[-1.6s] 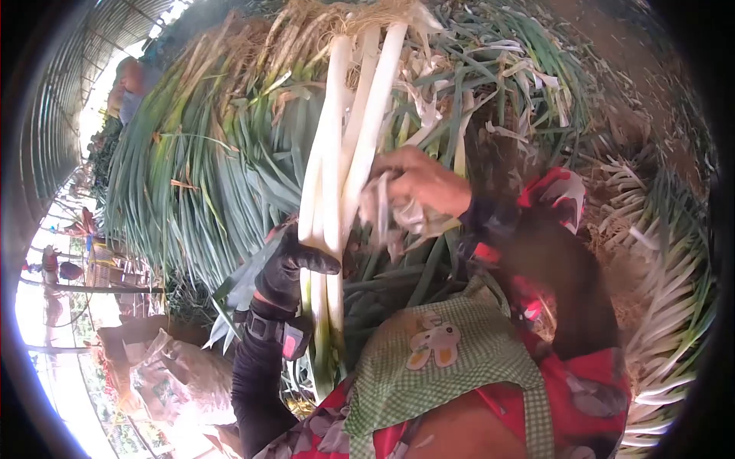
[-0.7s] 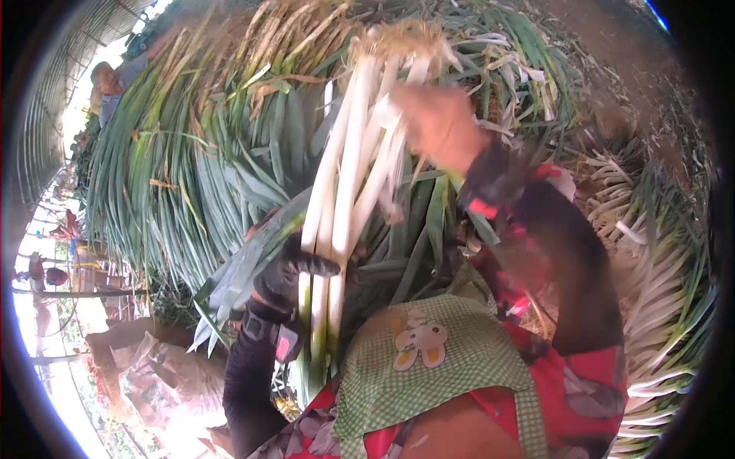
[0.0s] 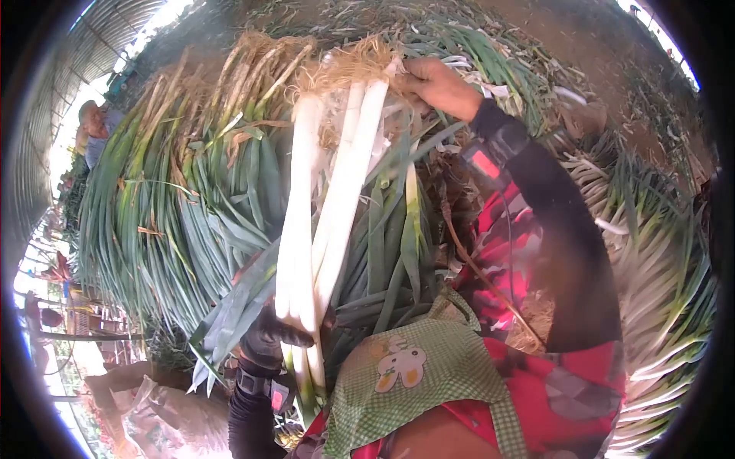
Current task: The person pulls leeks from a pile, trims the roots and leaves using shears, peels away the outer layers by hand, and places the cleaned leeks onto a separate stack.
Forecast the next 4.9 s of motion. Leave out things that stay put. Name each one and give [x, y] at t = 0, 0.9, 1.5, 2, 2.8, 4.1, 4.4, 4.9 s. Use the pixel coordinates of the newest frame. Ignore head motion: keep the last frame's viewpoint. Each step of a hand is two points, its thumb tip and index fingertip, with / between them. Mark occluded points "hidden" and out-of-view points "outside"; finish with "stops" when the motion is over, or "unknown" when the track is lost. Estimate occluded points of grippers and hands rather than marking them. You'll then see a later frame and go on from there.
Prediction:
bunch of white leeks: [315, 247] [366, 260] [369, 246] [376, 264] [371, 196] hidden hidden hidden
leek with green leaves: hidden [312, 222] [312, 222] [312, 222] [312, 222] [312, 222] [326, 202] [279, 175]
left hand: [308, 339]/[315, 301] [355, 324]/[363, 286] [366, 330]/[356, 288] [366, 334]/[361, 293] [383, 274]/[383, 256] [296, 214]/[305, 202] [335, 201]/[336, 192] [283, 174]/[284, 171]
right hand: [406, 84]/[394, 66] [401, 181]/[396, 163] [471, 73]/[473, 53] [423, 124]/[422, 114] [367, 226]/[333, 223] [653, 383]/[661, 382] [632, 283]/[639, 269] [406, 210]/[421, 202]

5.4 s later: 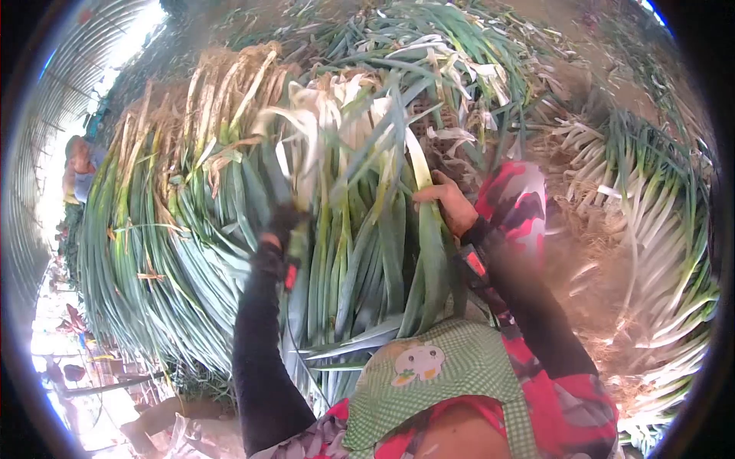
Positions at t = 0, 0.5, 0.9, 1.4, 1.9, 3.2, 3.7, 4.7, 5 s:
leek with green leaves: [299, 224] [219, 167] [235, 179] [256, 276] [294, 318] [318, 305] [323, 295] hidden hidden
leek with green leaves: [427, 201] [333, 196] [252, 199] [273, 263] [317, 317] [334, 313] [321, 295] hidden hidden
peeled leek skin and leaves: hidden hidden hidden [342, 113] [422, 22] [427, 48] stops
left hand: [300, 214]/[296, 213] [237, 172]/[239, 171] [264, 201]/[257, 168] [304, 394]/[297, 322] [327, 412]/[310, 371] [340, 368]/[337, 336] [287, 323]/[301, 277] [351, 234]/[355, 218] [356, 243]/[360, 228]
right hand: [422, 192]/[419, 178] [317, 217]/[312, 174] [259, 289]/[266, 243] [311, 131]/[289, 84] [440, 11]/[444, 2] [425, 129]/[406, 114] [400, 343]/[364, 315] [670, 323]/[682, 316] [646, 238]/[650, 233]

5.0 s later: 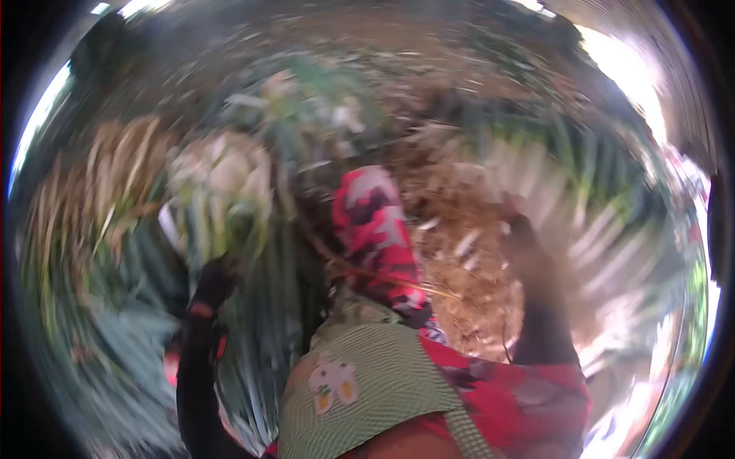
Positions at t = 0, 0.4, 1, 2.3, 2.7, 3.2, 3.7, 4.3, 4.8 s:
small bunch of leeks: hidden [208, 238] [186, 235] [151, 241] [156, 259] [152, 304] [170, 345] [246, 197] [414, 27]
leek peel with long leaf: hidden hidden hidden hidden hidden [199, 236] [340, 72] [254, 28] hidden
left hand: [237, 275]/[238, 262] [233, 248]/[228, 239] [185, 228]/[187, 224] [158, 243]/[157, 229] [173, 268]/[176, 257] [191, 349]/[174, 316] [218, 407]/[202, 378] [296, 278]/[294, 255] [502, 242]/[502, 210]
right hand: [514, 183]/[517, 178] [588, 204]/[591, 201] [440, 164]/[437, 153] [211, 237]/[222, 210] [191, 214]/[190, 180] [171, 236]/[149, 218] [299, 45]/[304, 28] [203, 156]/[192, 133] [404, 49]/[398, 32]

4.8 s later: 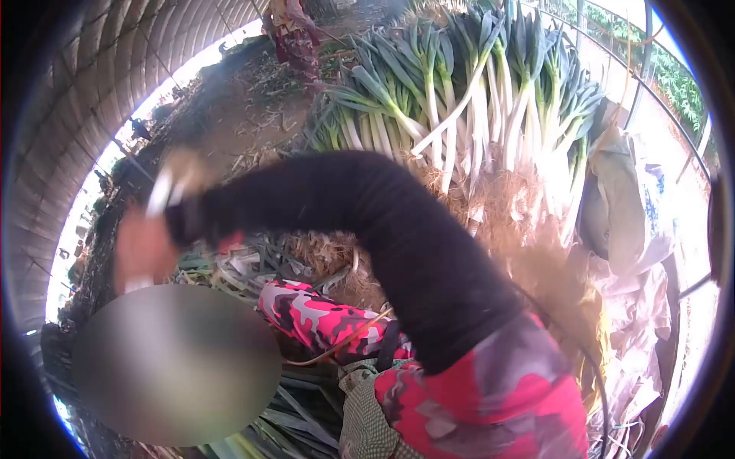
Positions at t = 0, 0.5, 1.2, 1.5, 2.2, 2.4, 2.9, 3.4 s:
small bunch of leeks: [144, 258] [509, 114] hidden hidden hidden hidden hidden hidden
handful of leafy leeks: hidden hidden [242, 408] [248, 409] [211, 457] outside [219, 442] [221, 418]
leek with loose skin: hidden hidden [257, 372] [257, 372] [252, 373] [255, 389] [238, 378] [243, 426]
left hand: [279, 298]/[272, 273] [256, 282]/[251, 258] [250, 401]/[246, 399] [254, 405]/[237, 410] [219, 445]/[219, 442] outside/[227, 457] [215, 436]/[217, 432] [217, 409]/[221, 407]
right hand: [153, 273]/[143, 270] [504, 107]/[523, 103] [275, 251]/[272, 245] [262, 390]/[256, 389] [257, 383]/[251, 360] [252, 391]/[252, 374] [227, 384]/[227, 381] [246, 433]/[237, 422]

